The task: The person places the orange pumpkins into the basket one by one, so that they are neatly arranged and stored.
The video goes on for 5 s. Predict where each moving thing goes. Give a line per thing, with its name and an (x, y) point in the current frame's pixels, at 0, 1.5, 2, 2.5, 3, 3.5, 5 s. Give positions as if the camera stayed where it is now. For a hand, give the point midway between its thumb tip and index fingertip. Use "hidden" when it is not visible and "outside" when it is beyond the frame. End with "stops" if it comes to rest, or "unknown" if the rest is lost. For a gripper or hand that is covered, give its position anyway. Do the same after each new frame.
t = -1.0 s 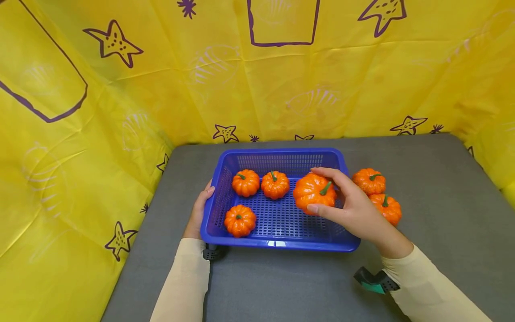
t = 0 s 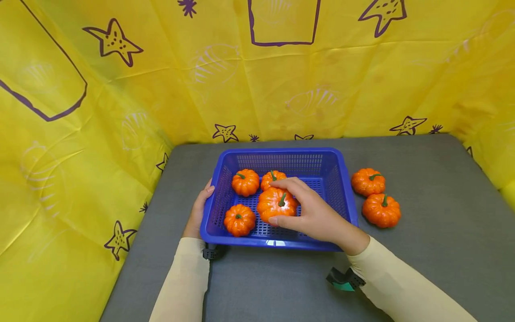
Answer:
small orange pumpkin: (277, 206) (274, 222) stops
right hand: (266, 205) (269, 222) (269, 218) (268, 214) (268, 212) (272, 206) (289, 200)

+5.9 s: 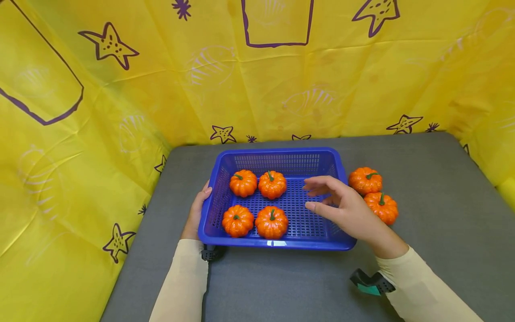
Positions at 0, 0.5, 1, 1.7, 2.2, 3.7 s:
right hand: (304, 195) (315, 192) (325, 188) (340, 184) (349, 187) (377, 187)

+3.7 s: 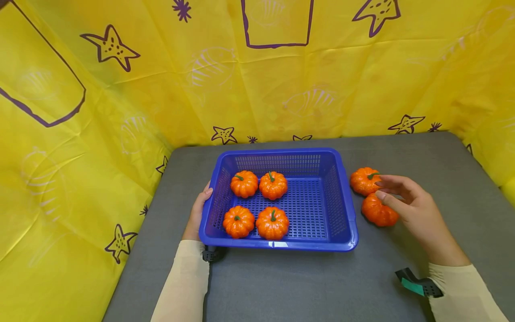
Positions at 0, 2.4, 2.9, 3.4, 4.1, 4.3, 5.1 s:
right hand: (379, 187) (382, 197) (383, 195) (384, 194) (384, 192) (384, 192) (378, 191)

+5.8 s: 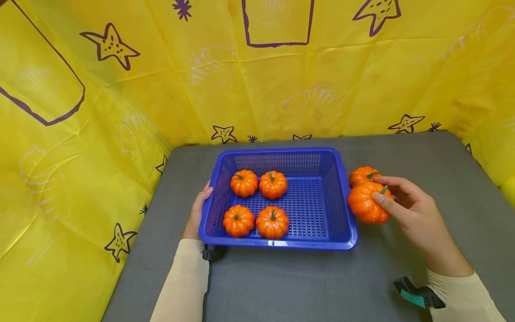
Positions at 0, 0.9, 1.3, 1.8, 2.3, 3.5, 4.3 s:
small orange pumpkin: (370, 203) (354, 202) (348, 201) (342, 198) (340, 192) (321, 177) (310, 167)
right hand: (374, 189) (356, 190) (349, 190) (342, 186) (340, 179) (320, 163) (307, 154)

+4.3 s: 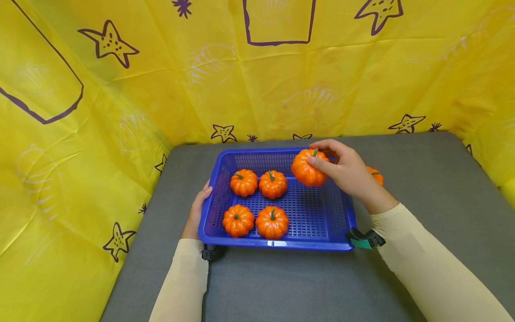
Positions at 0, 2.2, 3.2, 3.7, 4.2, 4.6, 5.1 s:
small orange pumpkin: (311, 167) (300, 181) (301, 185) stops
right hand: (308, 154) (292, 169) (292, 175) (290, 169) (292, 161) (297, 154) (305, 147)

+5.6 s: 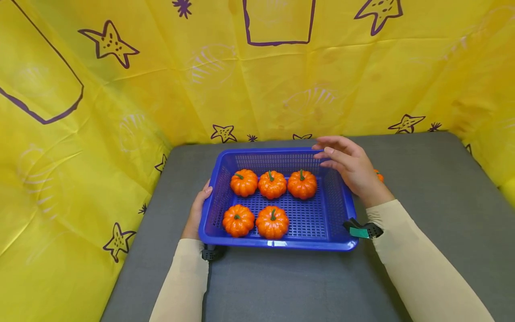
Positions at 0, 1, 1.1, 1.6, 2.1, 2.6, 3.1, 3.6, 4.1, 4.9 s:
right hand: (320, 144) (346, 153) (348, 154) (367, 155) (387, 156) (383, 166) (371, 174) (369, 176) (371, 173) (370, 166)

